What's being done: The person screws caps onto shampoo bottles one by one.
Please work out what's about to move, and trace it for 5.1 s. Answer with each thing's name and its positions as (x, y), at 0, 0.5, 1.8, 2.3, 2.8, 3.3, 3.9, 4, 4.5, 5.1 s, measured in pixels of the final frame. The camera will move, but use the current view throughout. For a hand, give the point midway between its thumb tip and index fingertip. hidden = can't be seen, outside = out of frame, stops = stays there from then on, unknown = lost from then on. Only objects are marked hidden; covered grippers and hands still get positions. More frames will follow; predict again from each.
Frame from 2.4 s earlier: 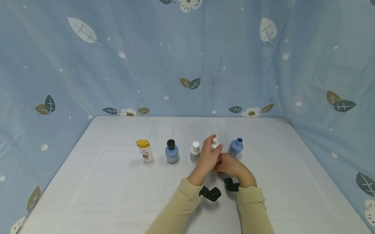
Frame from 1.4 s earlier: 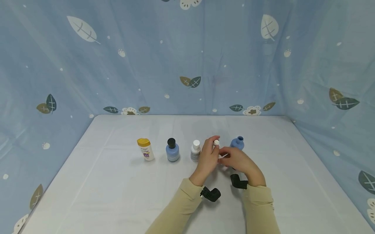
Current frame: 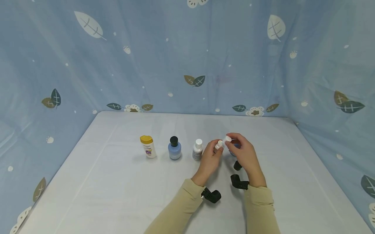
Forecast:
right hand: (226, 139) (222, 139) (221, 141) (221, 142) (219, 142) (221, 142) (222, 142) (222, 141) (221, 142) (218, 141)

